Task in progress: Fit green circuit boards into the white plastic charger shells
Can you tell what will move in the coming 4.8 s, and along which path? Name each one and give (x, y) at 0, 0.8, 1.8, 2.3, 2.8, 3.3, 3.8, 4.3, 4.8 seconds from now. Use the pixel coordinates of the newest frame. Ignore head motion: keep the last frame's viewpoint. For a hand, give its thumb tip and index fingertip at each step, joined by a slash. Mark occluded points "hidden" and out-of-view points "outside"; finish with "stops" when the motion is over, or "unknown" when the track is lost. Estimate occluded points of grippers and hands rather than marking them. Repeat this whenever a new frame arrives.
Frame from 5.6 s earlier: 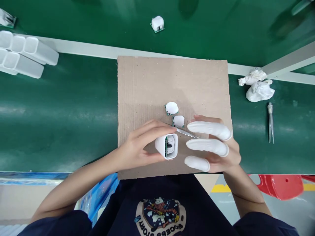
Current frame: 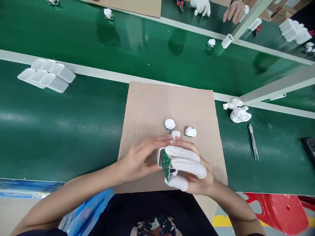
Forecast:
white plastic charger shell: (161, 158) (164, 156) (147, 168) hidden (201, 74) (215, 61) stops
green circuit board: (167, 165) (165, 158) (151, 166) hidden hidden hidden hidden hidden hidden
white plastic charger shell: (64, 73) (64, 73) (64, 73) (64, 73) (60, 73) (82, 80) (139, 144) (148, 137) (153, 152)
green circuit board: (169, 125) (169, 125) (169, 125) (169, 125) (169, 125) (169, 125) (169, 118) (170, 120) (178, 149)
left hand: (168, 165)/(172, 144) (167, 161)/(170, 142) (166, 177)/(176, 145) (168, 167)/(178, 145) (64, 79)/(60, 68) (89, 85)/(84, 89) (143, 151)/(139, 141) (146, 143)/(151, 133) (163, 152)/(157, 152)
right hand: (169, 181)/(167, 163) (163, 165)/(166, 153) (173, 161)/(170, 157) (169, 157)/(166, 158) (200, 71)/(203, 71) (173, 125)/(165, 116) (172, 124)/(162, 116) (172, 126)/(166, 117) (182, 159)/(184, 139)

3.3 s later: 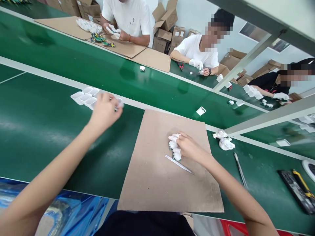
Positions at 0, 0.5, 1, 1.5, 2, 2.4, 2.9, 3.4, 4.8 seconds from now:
white plastic charger shell: (119, 104) (147, 160) (159, 152) (163, 165) (164, 150) (171, 168) (171, 169) (170, 167) (174, 165)
green circuit board: (173, 144) (173, 140) (176, 141) (185, 161) (187, 153) (180, 169) (179, 169) (178, 165) (176, 165)
left hand: (124, 108)/(119, 110) (151, 167)/(150, 155) (157, 157)/(163, 148) (170, 166)/(167, 164) (166, 152)/(167, 140) (170, 171)/(178, 156) (171, 172)/(179, 158) (167, 170)/(176, 156) (172, 169)/(181, 154)
right hand: (177, 145)/(171, 137) (175, 145)/(168, 137) (177, 145)/(174, 137) (187, 168)/(189, 153) (191, 159)/(188, 147) (179, 177)/(186, 164) (177, 178)/(185, 166) (175, 174)/(184, 160) (179, 177)/(179, 171)

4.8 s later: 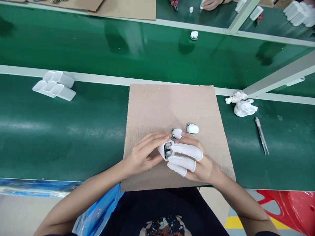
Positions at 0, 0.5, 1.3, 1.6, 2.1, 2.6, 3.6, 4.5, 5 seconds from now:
white plastic charger shell: (166, 150) (158, 150) hidden hidden hidden (158, 165) (147, 205) (200, 78) (237, 82)
green circuit board: (168, 151) (168, 149) (166, 149) (163, 141) (168, 153) (169, 158) (174, 167) hidden hidden
white plastic charger shell: (40, 87) (40, 87) (40, 87) (40, 87) (40, 87) (40, 87) hidden (33, 94) (103, 113)
green circuit board: (177, 134) (177, 134) (177, 134) (177, 134) (177, 134) (177, 134) (177, 134) (177, 134) (175, 122)
left hand: (166, 154)/(172, 138) (166, 152)/(172, 137) (164, 150)/(171, 137) (161, 146)/(164, 129) (165, 157)/(173, 139) (166, 173)/(181, 148) (171, 183)/(181, 157) (58, 94)/(55, 89) (98, 112)/(102, 113)
right hand: (174, 163)/(171, 159) (173, 157)/(168, 157) (259, 104)/(261, 103) (242, 110)/(247, 112) (234, 112)/(239, 114) (177, 165)/(172, 163) (177, 169)/(170, 162) (197, 85)/(198, 78) (177, 125)/(180, 122)

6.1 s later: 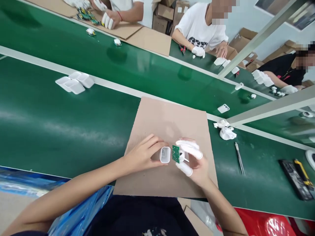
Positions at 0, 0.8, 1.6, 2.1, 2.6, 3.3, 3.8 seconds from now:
white plastic charger shell: (165, 155) (169, 153) (169, 152) (162, 151) (163, 151) (160, 162) (162, 160)
green circuit board: (177, 154) (168, 161) (167, 156) (165, 153) (168, 155) (169, 167) hidden
left hand: (168, 162)/(170, 147) (166, 162)/(173, 149) (169, 167)/(172, 149) (169, 161)/(171, 145) (168, 162)/(174, 143) (167, 180)/(178, 157) (168, 177)/(179, 157)
right hand: (178, 161)/(183, 147) (170, 167)/(170, 157) (173, 176)/(169, 156) (169, 166)/(166, 152) (173, 163)/(172, 152) (173, 168)/(172, 166) (172, 170)/(171, 171)

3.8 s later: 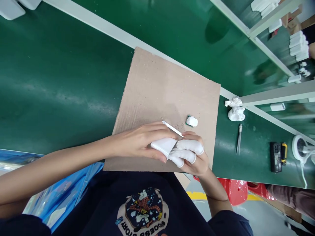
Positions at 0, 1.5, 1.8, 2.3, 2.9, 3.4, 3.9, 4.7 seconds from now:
white plastic charger shell: (164, 147) (170, 151) (167, 150) (168, 151) (168, 150) (159, 156) (192, 61) (227, 61)
green circuit board: hidden (171, 152) (171, 151) (170, 152) (169, 149) (173, 144) hidden hidden
white plastic charger shell: (11, 9) (11, 9) (11, 9) (11, 9) (11, 9) hidden hidden (134, 109)
left hand: (169, 164)/(184, 141) (170, 165)/(188, 145) (170, 164)/(187, 144) (168, 165)/(185, 146) (168, 164)/(185, 145) (172, 160)/(182, 132) (12, 14)/(40, 21) (127, 120)/(117, 123)
right hand: (173, 154)/(172, 155) (173, 158)/(172, 160) (172, 156)/(170, 157) (171, 156)/(171, 158) (173, 153)/(171, 153) (178, 145)/(177, 143) (195, 59)/(204, 47) (192, 126)/(189, 113)

